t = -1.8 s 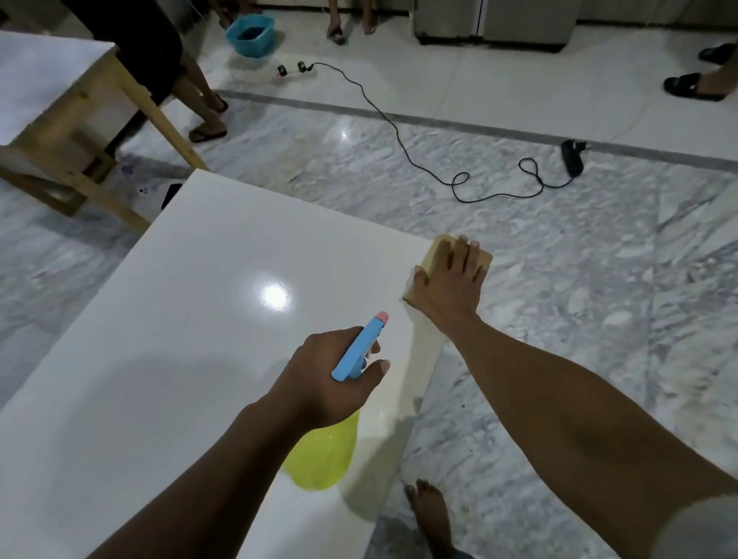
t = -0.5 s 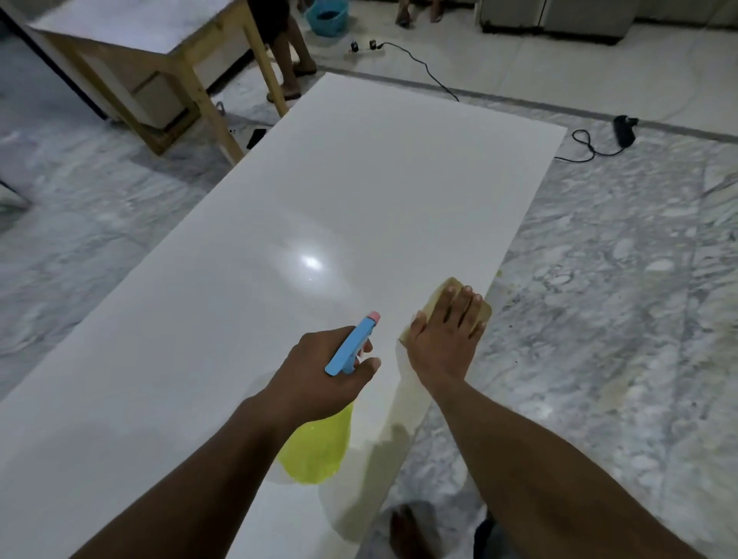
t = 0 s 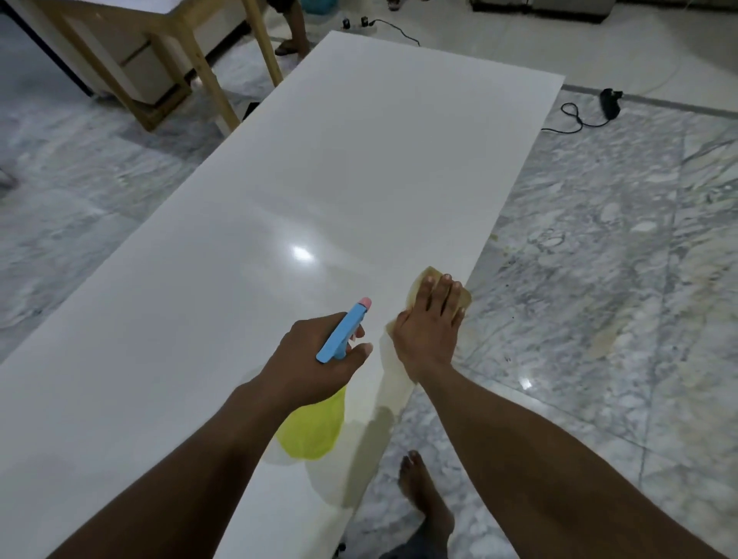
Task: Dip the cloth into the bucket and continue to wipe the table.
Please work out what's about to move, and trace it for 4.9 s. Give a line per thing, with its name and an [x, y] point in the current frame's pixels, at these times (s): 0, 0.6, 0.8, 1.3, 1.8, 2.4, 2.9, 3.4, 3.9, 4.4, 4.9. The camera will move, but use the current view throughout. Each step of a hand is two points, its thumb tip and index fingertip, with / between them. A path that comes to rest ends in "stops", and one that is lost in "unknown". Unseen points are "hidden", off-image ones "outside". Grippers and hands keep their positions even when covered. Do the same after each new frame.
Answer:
yellow spray bottle with blue trigger head: [321, 395] outside outside outside outside [236, 524] [203, 546] outside outside outside outside
folded tan cloth: [436, 300] [353, 469] [323, 522] outside outside [440, 288] [421, 283] [322, 472] outside outside outside
left hand: [370, 344]/[360, 337] outside outside outside outside [306, 449]/[291, 446] [266, 464]/[250, 469] outside outside outside outside
right hand: [411, 312]/[435, 281] [319, 491]/[348, 444] [288, 549]/[320, 496] outside outside [423, 277]/[419, 263] [412, 311]/[409, 284] [308, 524]/[309, 455] outside outside outside

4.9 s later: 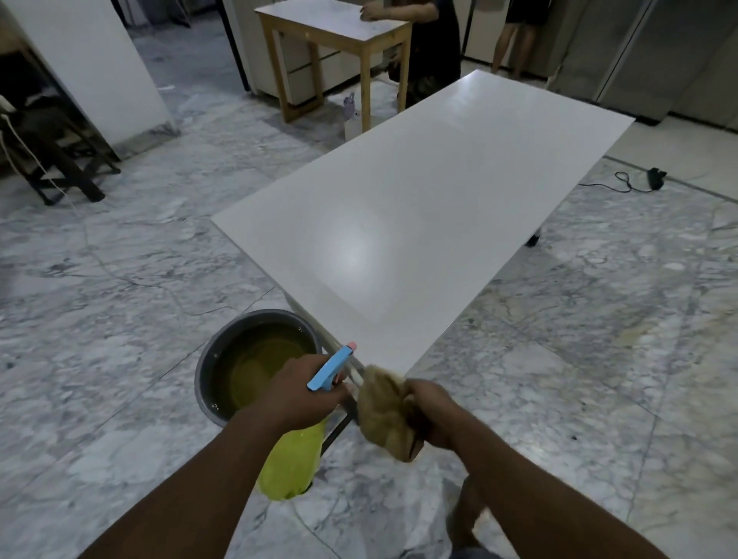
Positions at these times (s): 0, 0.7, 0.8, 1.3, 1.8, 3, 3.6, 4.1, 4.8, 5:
yellow spray bottle with blue trigger head: [301, 431] [527, 271] [555, 249] [605, 164] [615, 107] [594, 111] [549, 160] [511, 216] [396, 316] [327, 363]
folded tan cloth: [389, 411] [615, 221] [642, 202] [683, 144] [667, 121] [611, 132] [567, 179] [530, 218] [462, 291] [425, 329]
left hand: [350, 382]/[341, 384] [584, 253]/[567, 249] [613, 234]/[597, 229] [653, 147]/[638, 148] [656, 89]/[642, 92] [613, 105]/[608, 106] [572, 155]/[568, 151] [533, 205]/[529, 199] [431, 299]/[426, 291] [371, 342]/[364, 337]
right hand: [404, 399]/[392, 403] [646, 204]/[606, 204] [673, 184]/[633, 186] [705, 133]/[675, 133] [683, 107]/[664, 114] [610, 130]/[624, 129] [563, 177]/[578, 173] [527, 217]/[542, 209] [459, 291]/[479, 281] [421, 330]/[443, 318]

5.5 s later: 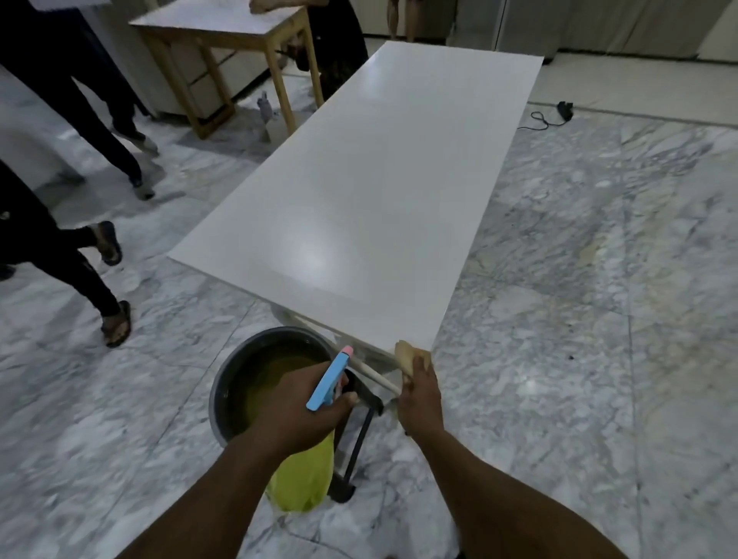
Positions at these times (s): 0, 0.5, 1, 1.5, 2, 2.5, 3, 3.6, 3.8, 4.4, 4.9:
yellow spray bottle with blue trigger head: [309, 444] [305, 383] [242, 370] [46, 395] outside [47, 240] [114, 183] [191, 163] [209, 160] [233, 163] [219, 175]
folded tan cloth: [411, 361] [381, 331] [335, 282] [189, 312] [172, 285] [175, 232] [183, 214] [218, 227] [222, 220] [221, 224] [236, 221]
left hand: [354, 396]/[345, 394] [349, 330]/[339, 325] [292, 318]/[274, 314] [106, 347]/[98, 335] [47, 320]/[52, 309] [85, 219]/[93, 213] [136, 174]/[153, 171] [204, 163]/[224, 160] [218, 163]/[240, 161] [231, 165]/[255, 169] [214, 177]/[240, 182]
right hand: [410, 377]/[417, 353] [389, 308]/[362, 323] [343, 256]/[324, 263] [192, 285]/[186, 294] [168, 264]/[188, 265] [191, 220]/[175, 220] [185, 185]/[205, 210] [224, 213]/[228, 228] [228, 205]/[235, 220] [227, 212]/[238, 230] [225, 220]/[239, 227]

